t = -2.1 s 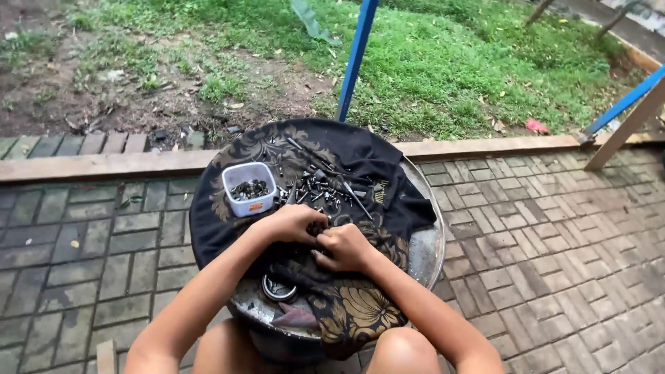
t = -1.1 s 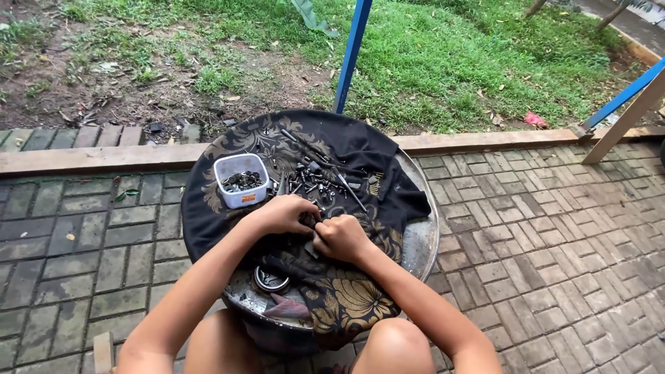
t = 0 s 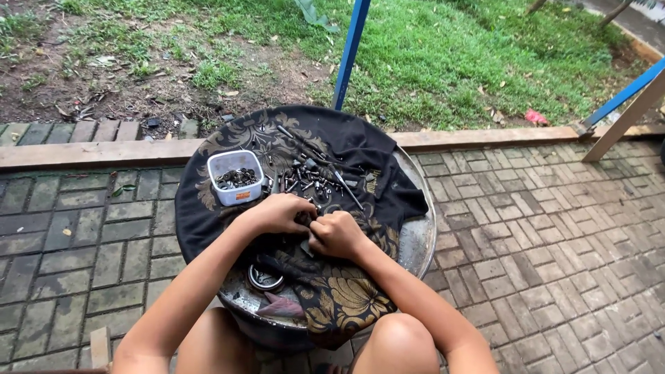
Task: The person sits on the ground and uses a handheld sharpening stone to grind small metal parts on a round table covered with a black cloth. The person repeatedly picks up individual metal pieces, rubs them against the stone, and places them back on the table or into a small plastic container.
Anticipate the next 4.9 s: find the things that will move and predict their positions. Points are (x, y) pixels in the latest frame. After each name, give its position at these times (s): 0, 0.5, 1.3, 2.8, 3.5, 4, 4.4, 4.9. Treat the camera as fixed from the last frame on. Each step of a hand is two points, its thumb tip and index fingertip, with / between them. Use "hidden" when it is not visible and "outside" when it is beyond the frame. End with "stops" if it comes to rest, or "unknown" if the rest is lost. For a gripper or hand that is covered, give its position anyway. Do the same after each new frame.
small dark grey metal plate with stud: (304, 219) (304, 221) (306, 251) hidden hidden hidden hidden hidden

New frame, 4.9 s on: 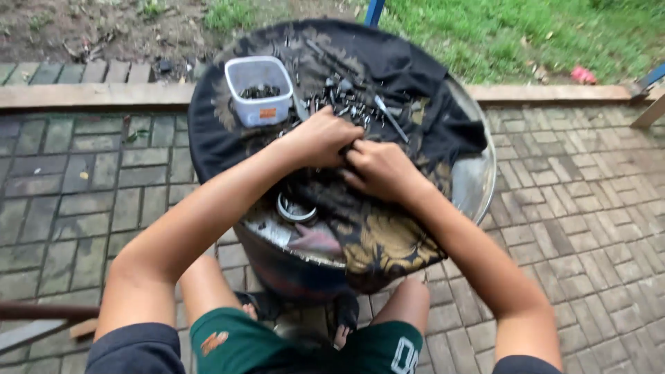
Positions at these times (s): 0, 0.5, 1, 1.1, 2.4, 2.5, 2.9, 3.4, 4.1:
small dark grey metal plate with stud: hidden (339, 157) (338, 157) (340, 156) (348, 179) stops
left hand: (346, 164)/(353, 142) (342, 167)/(345, 155) (342, 167)/(353, 124) (348, 176)/(363, 108) (351, 173)/(364, 117) (350, 170)/(362, 117) (350, 141)/(353, 120) (347, 137)/(351, 132) (348, 136)/(346, 130)
right hand: (344, 175)/(358, 165) (348, 179)/(352, 171) (345, 180)/(356, 169) (347, 180)/(355, 170) (351, 178)/(362, 166) (346, 164)/(360, 158) (376, 109)/(379, 107) (365, 160)/(369, 152) (369, 146)/(372, 142)

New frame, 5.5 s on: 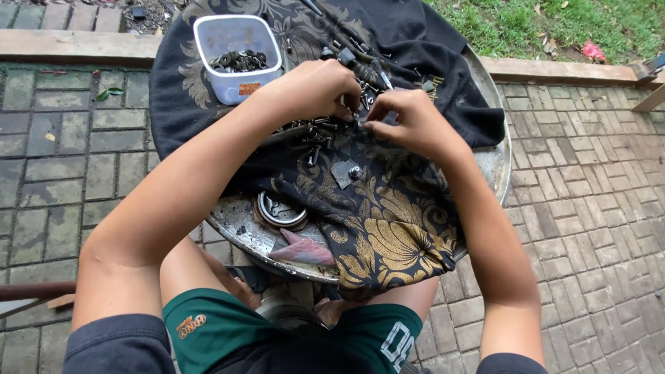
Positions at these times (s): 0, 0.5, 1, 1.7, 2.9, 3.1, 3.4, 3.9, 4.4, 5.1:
small dark grey metal plate with stud: (346, 172) (343, 174) (340, 174) (346, 171) (347, 154) (349, 151) (349, 159) (348, 162) (348, 162) (348, 157)
left hand: (344, 117)/(354, 110) (344, 141)/(357, 120) (340, 166)/(384, 103) (335, 178)/(367, 121) (337, 169)/(351, 130) (339, 170)/(350, 142) (335, 174)/(342, 163) (333, 173)/(346, 161) (331, 174)/(342, 163) (332, 177)/(354, 150)
right hand: (364, 128)/(370, 121) (349, 178)/(367, 167) (349, 176)/(363, 165) (356, 183)/(358, 166) (359, 177)/(359, 162) (359, 179)/(359, 162) (358, 184)/(356, 168) (359, 181)/(354, 163) (361, 180)/(363, 166) (361, 182)/(361, 164)

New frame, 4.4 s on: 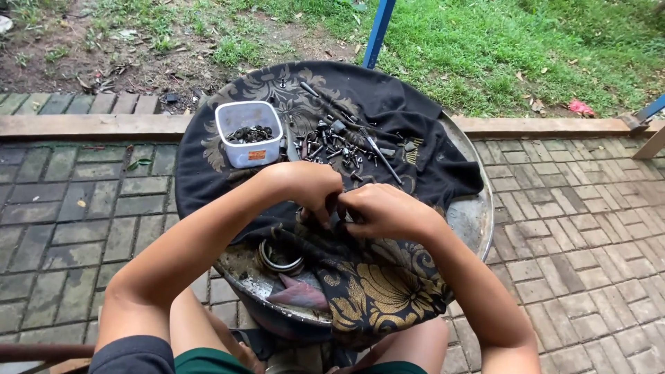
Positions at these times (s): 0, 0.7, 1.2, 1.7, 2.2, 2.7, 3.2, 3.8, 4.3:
left hand: (325, 225)/(335, 215) (324, 227)/(344, 203) (329, 224)/(345, 207) (332, 225)/(342, 207) stops
right hand: (350, 229)/(352, 216) (351, 231)/(350, 215) (350, 227)/(352, 212) (349, 230)/(351, 214) (348, 227)/(354, 215) (343, 231)/(352, 218) (346, 231)/(353, 216) (338, 234)/(347, 216) (338, 238)/(353, 216)

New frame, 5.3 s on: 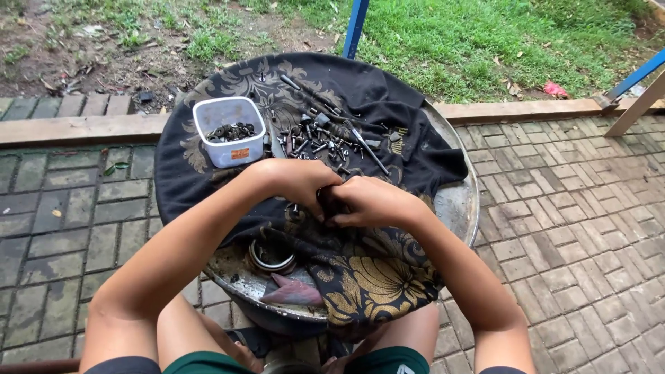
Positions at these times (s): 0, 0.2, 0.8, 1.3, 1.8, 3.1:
right hand: (336, 223)/(341, 208) (333, 223)/(340, 207) (335, 220)/(340, 206) (328, 221)/(342, 207) (325, 220)/(344, 208) (320, 224)/(338, 212)

